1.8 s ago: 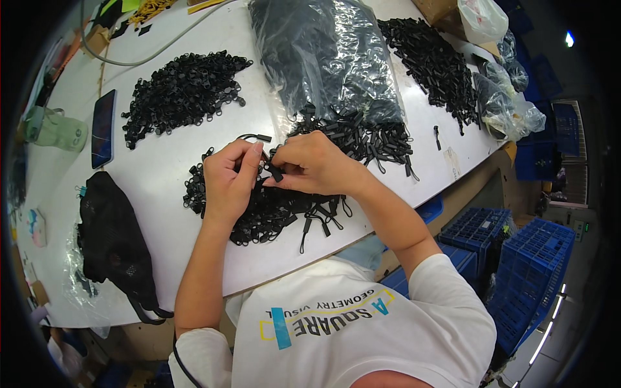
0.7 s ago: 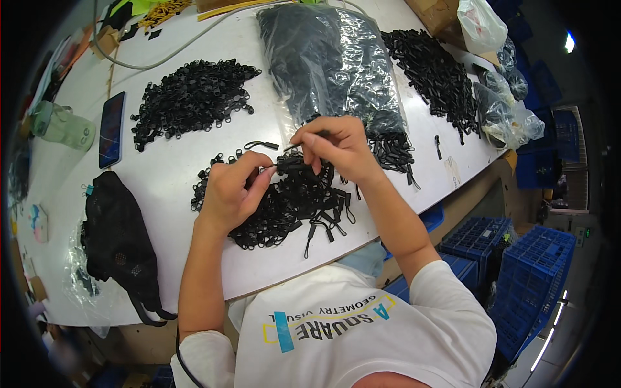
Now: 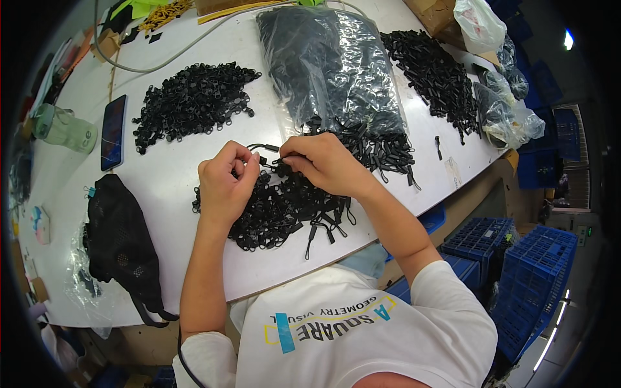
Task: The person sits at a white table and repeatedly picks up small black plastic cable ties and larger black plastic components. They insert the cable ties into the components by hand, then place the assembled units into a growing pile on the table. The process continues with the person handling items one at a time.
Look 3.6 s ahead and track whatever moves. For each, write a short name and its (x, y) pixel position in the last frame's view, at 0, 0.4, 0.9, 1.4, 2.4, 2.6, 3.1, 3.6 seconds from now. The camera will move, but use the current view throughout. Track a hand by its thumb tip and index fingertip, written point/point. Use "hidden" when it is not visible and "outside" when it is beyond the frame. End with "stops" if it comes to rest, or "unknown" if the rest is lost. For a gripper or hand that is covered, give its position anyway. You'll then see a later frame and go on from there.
black corded zipper pull: (289, 157) (281, 163) (276, 166) (275, 165) (291, 174) (292, 172) (282, 168) (284, 166)
small black zipper slider: (263, 161) (266, 162) (271, 163) (271, 162) (277, 166) (278, 165) hidden hidden
left hand: (254, 156)/(247, 163) (258, 158)/(251, 165) (267, 164)/(262, 170) (268, 158)/(266, 167) (273, 160)/(280, 154) (273, 163)/(279, 154) (266, 168)/(270, 159) (272, 170)/(277, 157)
right hand: (289, 161)/(286, 153) (282, 166)/(294, 160) (280, 176)/(285, 169) (275, 174)/(283, 167) (280, 181)/(287, 174) (279, 179)/(285, 171) (278, 175)/(284, 168) (284, 174)/(293, 166)

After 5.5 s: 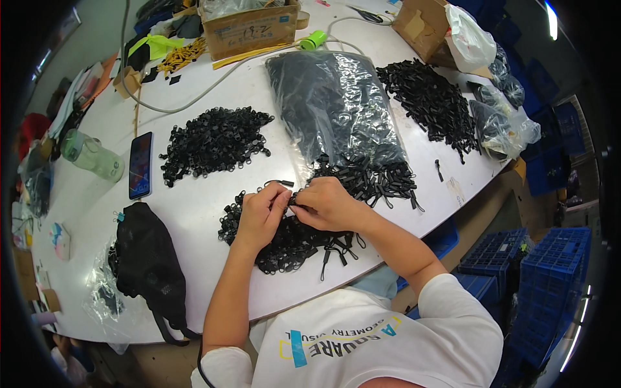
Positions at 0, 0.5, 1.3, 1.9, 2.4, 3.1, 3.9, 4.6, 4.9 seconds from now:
black corded zipper pull: (294, 201) (291, 200) (297, 198) (303, 192) hidden hidden hidden hidden hidden
left hand: (289, 193)/(286, 198) (284, 189)/(278, 199) (275, 188)/(272, 196) (272, 184)/(271, 192) (258, 199)/(258, 192) (263, 178)/(280, 180) (291, 184)/(308, 183) (299, 193)/(300, 200) (297, 210)/(293, 207)
right hand: (296, 212)/(305, 207) (294, 208)/(306, 205) (297, 208)/(305, 197) (309, 191)/(312, 190) (318, 196)/(341, 193) (298, 194)/(299, 177) (300, 216)/(301, 204) (304, 206)/(295, 189) (306, 214)/(300, 203)

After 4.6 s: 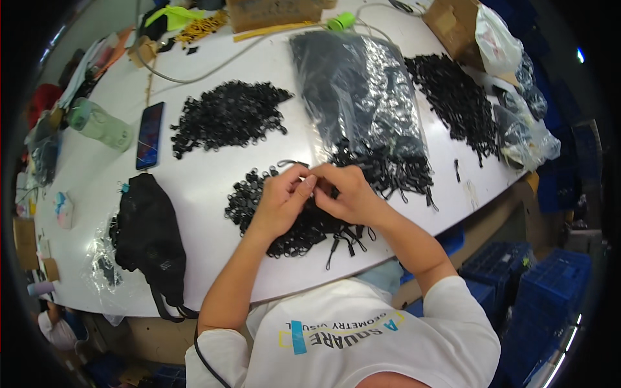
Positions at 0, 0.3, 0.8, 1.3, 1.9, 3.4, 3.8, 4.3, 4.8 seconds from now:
bunch of black corded zipper pulls: (381, 168) (381, 168) (369, 166) (364, 167) (390, 163) (367, 165) stops
black corded zipper pull: hidden hidden hidden hidden hidden (349, 169) (322, 178) (316, 187) (326, 199)
small black zipper slider: hidden hidden hidden hidden hidden (288, 176) (299, 180) (307, 180) (323, 200)
left hand: (313, 177)/(312, 184) (308, 195)/(304, 190) (292, 190)/(292, 184) (290, 177)/(290, 176) (292, 171)/(288, 172) (286, 176)/(282, 176) (298, 181)/(291, 182) (308, 181)/(299, 187) (319, 204)/(315, 202)
right hand: (316, 191)/(309, 172) (317, 200)/(313, 187) (360, 183)/(371, 160) (350, 177)/(358, 164) (390, 170)/(407, 166) (352, 168)/(346, 173) (328, 181)/(327, 176) (321, 191)/(320, 185) (330, 203)/(326, 199)

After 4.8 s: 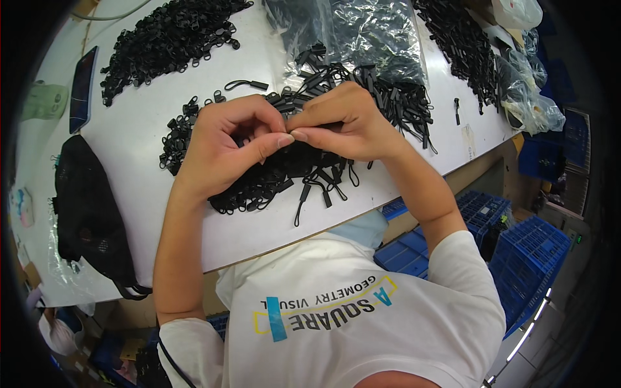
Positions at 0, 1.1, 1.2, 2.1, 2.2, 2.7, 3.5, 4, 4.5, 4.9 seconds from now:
black corded zipper pull: (294, 131) (308, 163) (309, 165) (307, 134) (307, 134) (308, 132) (294, 124) (297, 123) (298, 125) (305, 134)
small black zipper slider: (288, 133) (304, 160) (305, 161) (278, 128) (280, 127) (287, 124) (284, 118) (289, 123) (293, 127) (297, 131)
left hand: (283, 138)/(276, 135) (298, 165)/(294, 156) (301, 168)/(296, 159) (269, 102)/(268, 124) (270, 103)/(271, 118) (281, 115)/(285, 106) (269, 121)/(280, 108) (278, 124)/(284, 107) (275, 127)/(278, 118) (295, 139)/(292, 129)
right hand: (300, 137)/(294, 130) (313, 167)/(305, 165) (311, 170)/(309, 171) (289, 138)/(296, 125) (290, 139)/(298, 127) (289, 139)/(297, 127) (287, 136)/(301, 125) (289, 130)/(302, 121) (287, 132)/(303, 124) (291, 141)/(301, 127)

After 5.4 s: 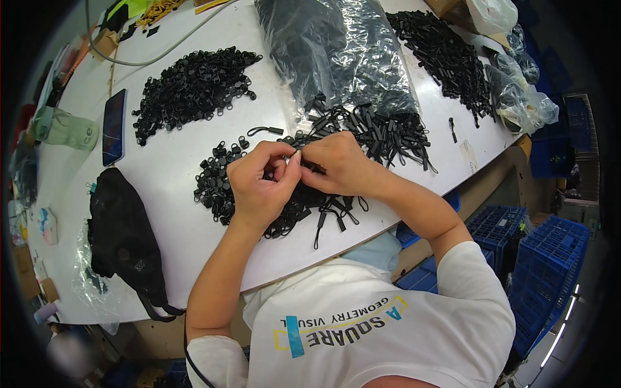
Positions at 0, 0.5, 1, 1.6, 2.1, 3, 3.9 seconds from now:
small black zipper slider: (307, 165) (304, 163) (300, 161) (288, 154) hidden hidden hidden
left hand: (294, 155)/(290, 153) (294, 157)/(297, 156) (296, 151)/(293, 152) (279, 147)/(274, 155) (282, 148)/(276, 157) (281, 149)/(276, 155) (287, 151)/(281, 157)

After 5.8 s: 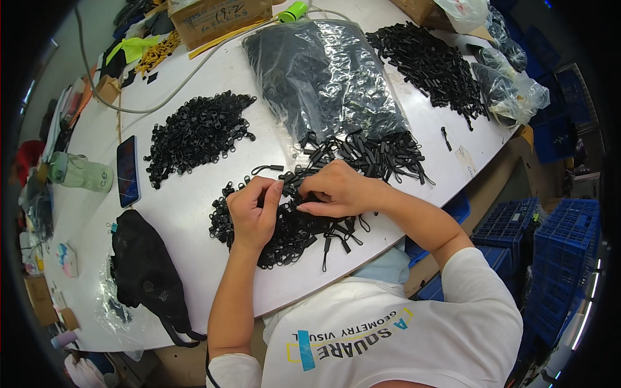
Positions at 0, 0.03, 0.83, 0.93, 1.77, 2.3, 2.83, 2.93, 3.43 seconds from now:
left hand: (279, 181)/(276, 188) (280, 181)/(277, 188) (288, 185)/(284, 192) (288, 186)/(284, 192) (291, 187)/(285, 193) (289, 187)/(284, 191) (287, 187)/(283, 190) (286, 185)/(282, 190) (278, 183)/(274, 190)

